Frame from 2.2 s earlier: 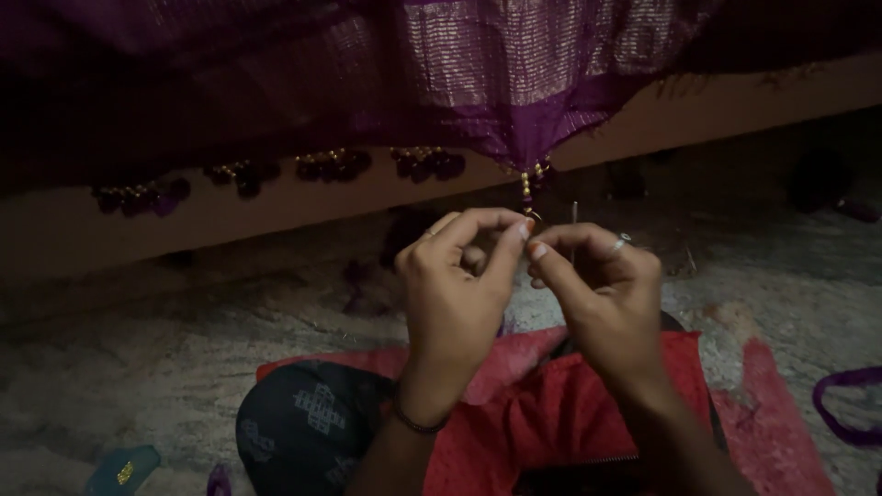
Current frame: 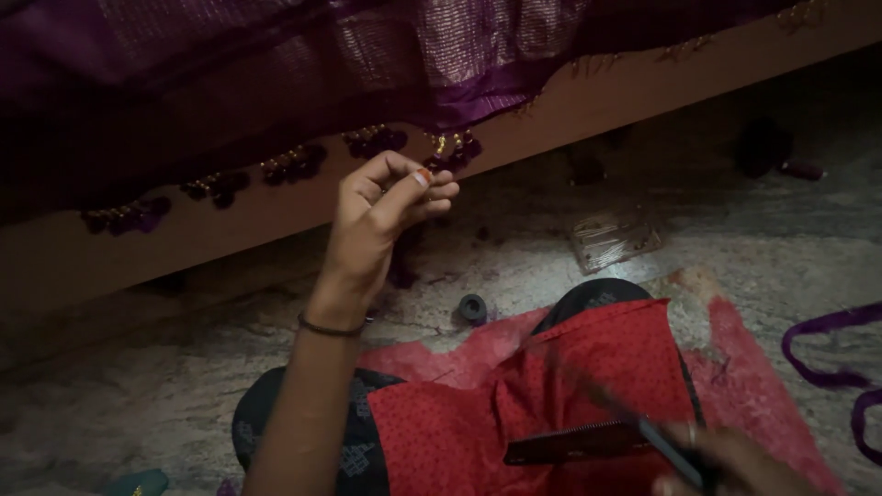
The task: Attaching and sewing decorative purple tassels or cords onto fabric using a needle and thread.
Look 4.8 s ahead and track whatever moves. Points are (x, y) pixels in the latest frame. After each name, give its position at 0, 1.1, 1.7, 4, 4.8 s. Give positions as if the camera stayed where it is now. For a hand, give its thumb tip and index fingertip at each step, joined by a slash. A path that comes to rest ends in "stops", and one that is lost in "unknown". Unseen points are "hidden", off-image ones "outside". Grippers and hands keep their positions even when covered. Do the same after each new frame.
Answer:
black-handled metal scissors: (645, 428) (565, 290) (614, 286) (705, 177) (678, 356)
beaded purple tassel: (440, 160) (429, 167) (439, 164) (468, 164) (468, 164)
left hand: (422, 172)/(433, 179) (423, 179)/(425, 193) (445, 174)/(439, 152) (486, 218)/(492, 212) (472, 232)/(472, 225)
right hand: (666, 470)/(652, 428) (605, 368)/(632, 366) (658, 354)/(668, 362) (832, 351)/(825, 326) unknown

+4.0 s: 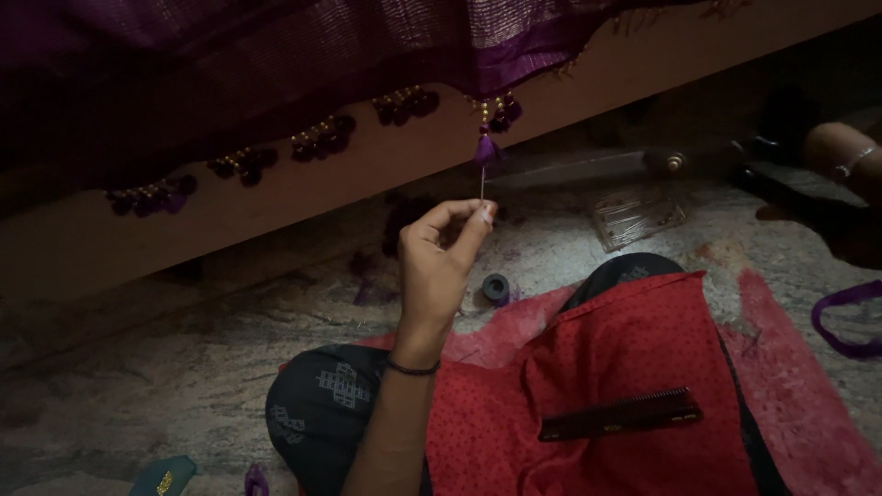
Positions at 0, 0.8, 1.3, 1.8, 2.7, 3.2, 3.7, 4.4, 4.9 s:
black-handled metal scissors: (696, 163) (677, 342) (662, 487) outside hidden hidden hidden (779, 335) (673, 197)
dark brown comb: (620, 415) (620, 415) (620, 415) (615, 481) (564, 219) (602, 275) (724, 446) stops
beaded purple tassel: (487, 146) (487, 146) (487, 146) (487, 146) (510, 169) (518, 175) (585, 150) (574, 162) (544, 170)
left hand: (488, 209)/(493, 203) (474, 224)/(474, 217) (478, 288)/(476, 291) (434, 218)/(433, 212) (497, 152)/(509, 150) (500, 149)/(514, 150) (524, 134)/(544, 136) (514, 166)/(536, 175) (504, 175)/(527, 181)

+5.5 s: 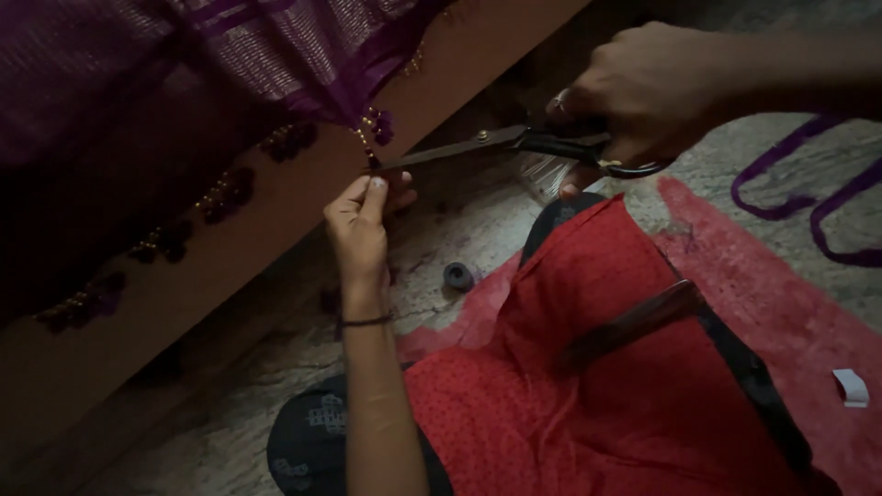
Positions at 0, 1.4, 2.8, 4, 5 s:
black-handled metal scissors: (507, 138) (649, 473) (616, 436) stops
purple thread bundle: (761, 168) (761, 168) (735, 152) (569, 233) (481, 278)
beaded purple tassel: (373, 164) (365, 166) hidden (394, 133) hidden
left hand: (379, 175)/(401, 175) (359, 184)/(353, 172) (476, 244)/(476, 235) (483, 240)/(497, 262) (481, 263)/(493, 274)
right hand: (577, 204)/(589, 129) outside/(674, 487) (663, 222)/(659, 223) (668, 232)/(654, 234) (508, 270)/(487, 267)

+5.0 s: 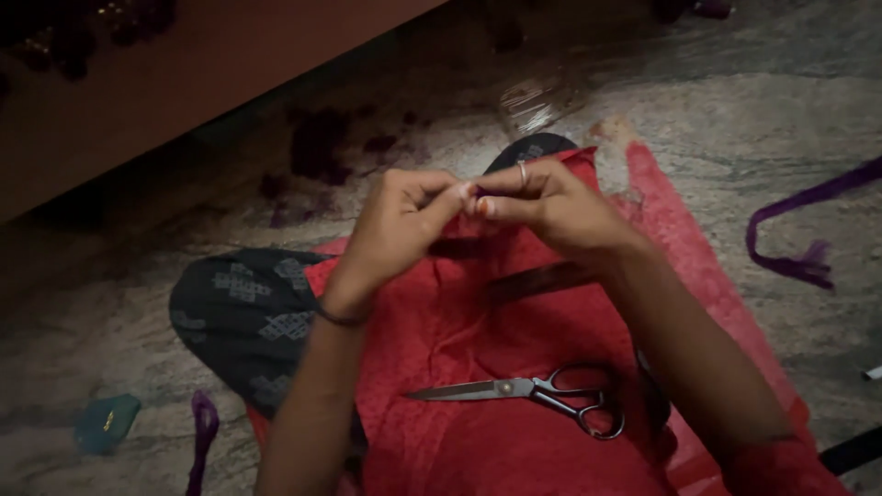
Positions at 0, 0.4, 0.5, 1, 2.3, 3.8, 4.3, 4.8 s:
dark brown comb: (549, 281) (549, 281) (549, 281) (549, 281) (549, 281) (549, 281) (604, 293) (618, 211)
purple thread bundle: (473, 201) (344, 229) (331, 241) (337, 281) (295, 319) (280, 339) (419, 275) (439, 255)
left hand: (463, 189)/(470, 207) (229, 241)/(252, 261) (207, 267)/(228, 284) (311, 278)/(273, 257) (427, 266)/(408, 232) (380, 224)/(400, 216) (539, 197)/(545, 184) (520, 206)/(514, 200)
right hand: (489, 207)/(467, 197) (490, 211)/(485, 218) (481, 211)/(480, 220) (411, 260)/(410, 267) (444, 246)/(435, 250) (514, 264)/(509, 238) (606, 320)/(610, 306) (614, 251)/(620, 242)

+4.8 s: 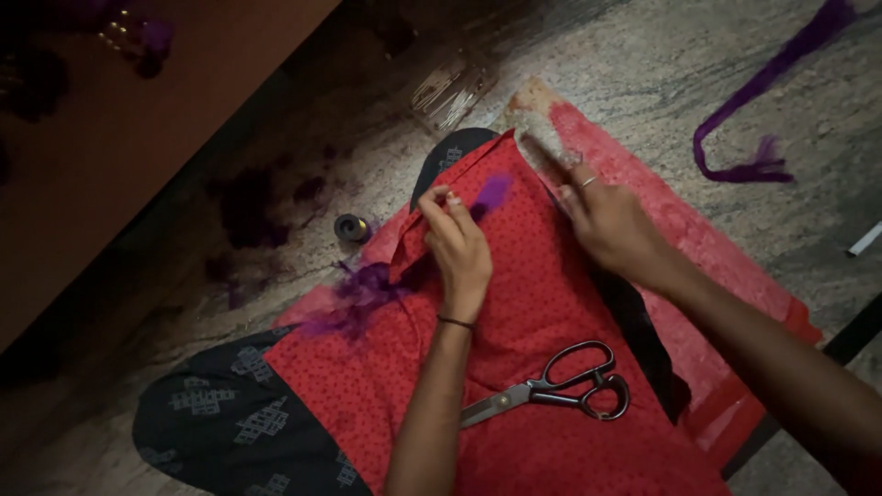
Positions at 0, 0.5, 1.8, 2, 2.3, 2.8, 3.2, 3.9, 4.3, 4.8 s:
dark brown comb: (549, 165) (534, 323) (518, 360) stops
purple thread bundle: (386, 282) (386, 276) (372, 284) (366, 288) (412, 300) (398, 269) (395, 277) (377, 302) (383, 298) (378, 289)
sewing needle: hidden hidden hidden hidden hidden hidden hidden (616, 168) (620, 98) hidden
left hand: (453, 195)/(447, 189) (442, 190)/(442, 182) (456, 268)/(451, 252) (427, 254)/(427, 240) (397, 246)/(401, 243) (411, 245)/(417, 236) (426, 249)/(424, 230) (404, 243)/(405, 209) (405, 234)/(415, 203) (405, 259)/(370, 201)
right hand: (562, 202)/(565, 190) (552, 303)/(550, 296) (482, 257)/(468, 262) (457, 266)/(435, 272) (455, 315)/(447, 331) (539, 183)/(528, 176) (561, 194)/(572, 199) (611, 146)/(611, 145) (635, 62)/(629, 52) (424, 293)/(390, 266)

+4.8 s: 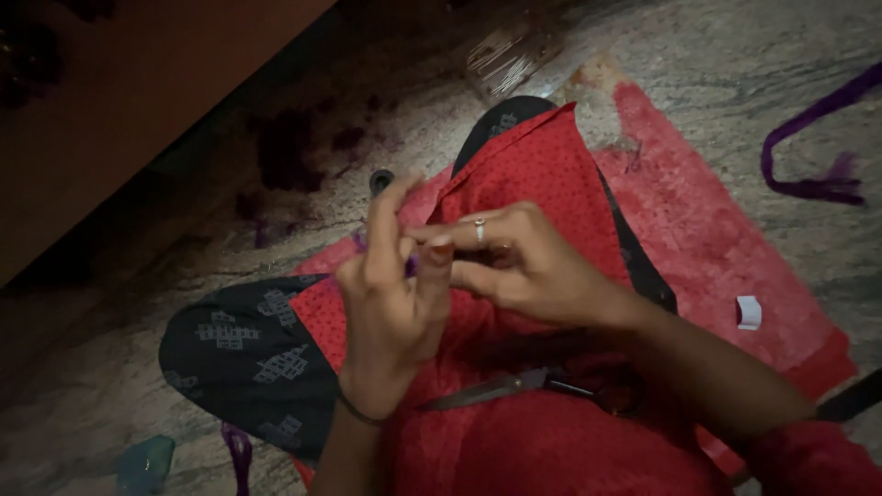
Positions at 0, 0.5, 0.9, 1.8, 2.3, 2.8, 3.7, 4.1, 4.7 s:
sewing needle: hidden hidden hidden (479, 238) (501, 245) (462, 238) (459, 247) (450, 242) hidden
left hand: (443, 236)/(411, 173) (497, 290)/(491, 262) (481, 275)/(482, 254) (452, 256)/(456, 248) (441, 254)/(444, 246) (421, 243)/(424, 234) (422, 247)/(428, 241) (439, 239)/(442, 232) (433, 228)/(447, 201)
right hand: (452, 277)/(422, 243) (510, 275)/(496, 271) (515, 251)/(496, 246) (510, 241)/(512, 243) (504, 246)/(517, 251) (483, 242)/(490, 247) (480, 252)/(485, 258) (458, 244)/(440, 225) (469, 211)/(466, 206)

